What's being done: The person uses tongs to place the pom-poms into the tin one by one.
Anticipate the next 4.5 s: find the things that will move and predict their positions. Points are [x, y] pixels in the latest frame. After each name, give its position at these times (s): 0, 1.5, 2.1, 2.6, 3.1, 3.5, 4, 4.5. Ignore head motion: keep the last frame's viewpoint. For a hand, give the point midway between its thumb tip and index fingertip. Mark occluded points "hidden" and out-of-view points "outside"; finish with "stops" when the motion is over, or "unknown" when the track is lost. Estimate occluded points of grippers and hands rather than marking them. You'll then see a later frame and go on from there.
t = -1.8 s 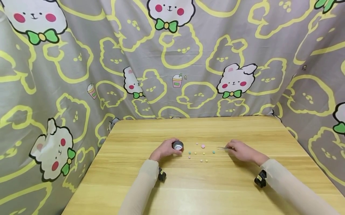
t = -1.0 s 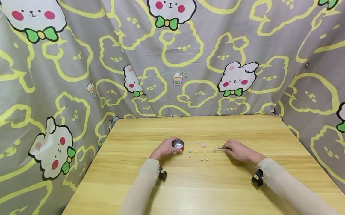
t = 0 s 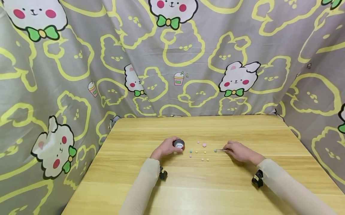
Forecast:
metal tweezers: [225, 149] [211, 142] [204, 138] [198, 138] [194, 138] [191, 139] stops
teal pom-pom: [216, 151] [202, 143] [195, 139] [188, 139] [184, 139] [182, 141] [181, 142] hidden
right hand: [225, 152] [212, 143] [203, 140] [197, 139] [193, 140] [192, 141] stops

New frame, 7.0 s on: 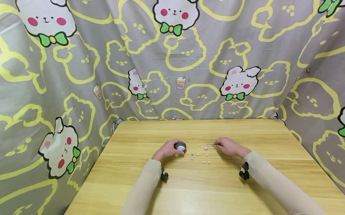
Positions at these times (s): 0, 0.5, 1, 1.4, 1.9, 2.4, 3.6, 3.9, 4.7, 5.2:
metal tweezers: [215, 145] [214, 145] [214, 146] [215, 146] [214, 146] [213, 145] [201, 140] [198, 141] [193, 144] [192, 145]
large pink pom-pom: [206, 148] [206, 148] [206, 148] [206, 148] [205, 148] [205, 146] [192, 142] [189, 143] [184, 146] [183, 148]
right hand: [216, 147] [215, 148] [214, 148] [214, 148] [214, 148] [214, 146] [201, 141] [197, 143] [193, 145] [191, 147]

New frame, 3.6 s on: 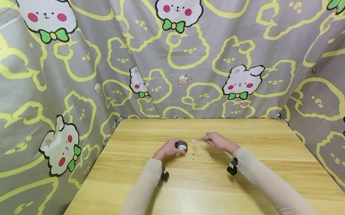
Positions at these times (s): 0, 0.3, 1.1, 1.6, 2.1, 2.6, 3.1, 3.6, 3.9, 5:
metal tweezers: [203, 139] [199, 141] [194, 143] [194, 145] [196, 144] [198, 143] [204, 143] [211, 147] [214, 151] [219, 158]
large pink pom-pom: [194, 141] [190, 142] [186, 145] [185, 147] hidden hidden hidden hidden hidden hidden
right hand: [203, 141] [199, 142] [194, 145] [193, 147] [194, 146] [197, 144] [204, 145] [212, 150] [215, 153] [220, 161]

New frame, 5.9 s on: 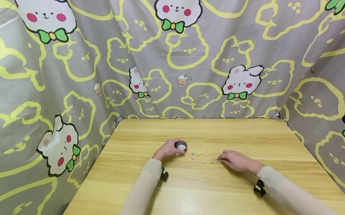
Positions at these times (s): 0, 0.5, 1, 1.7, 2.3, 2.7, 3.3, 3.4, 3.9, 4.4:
metal tweezers: [220, 159] [221, 158] [222, 157] [223, 158] [217, 149] [211, 145] [203, 142] [202, 142] [197, 141] [193, 142]
yellow pom-pom: [212, 162] [213, 160] [213, 160] [214, 159] [208, 150] [202, 145] [194, 143] [193, 142] [189, 142] [184, 144]
right hand: [221, 162] [222, 161] [222, 160] [223, 160] [217, 151] [211, 147] [202, 144] [201, 143] [197, 142] [192, 143]

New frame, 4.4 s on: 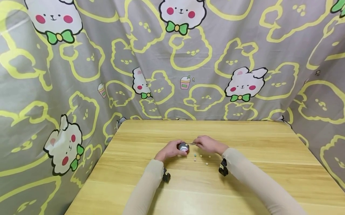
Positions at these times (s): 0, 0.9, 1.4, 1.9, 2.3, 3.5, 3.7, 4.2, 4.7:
metal tweezers: [196, 144] [198, 143] [203, 147] [212, 156] [214, 159] [216, 162] [216, 162] [217, 161] [218, 155]
whitish pom-pom: [207, 164] [207, 164] [207, 164] [207, 164] [207, 164] [208, 164] [208, 163] [209, 162] [209, 157]
right hand: [195, 145] [196, 145] [203, 149] [212, 158] [214, 162] [217, 164] [217, 164] [218, 163] [218, 158]

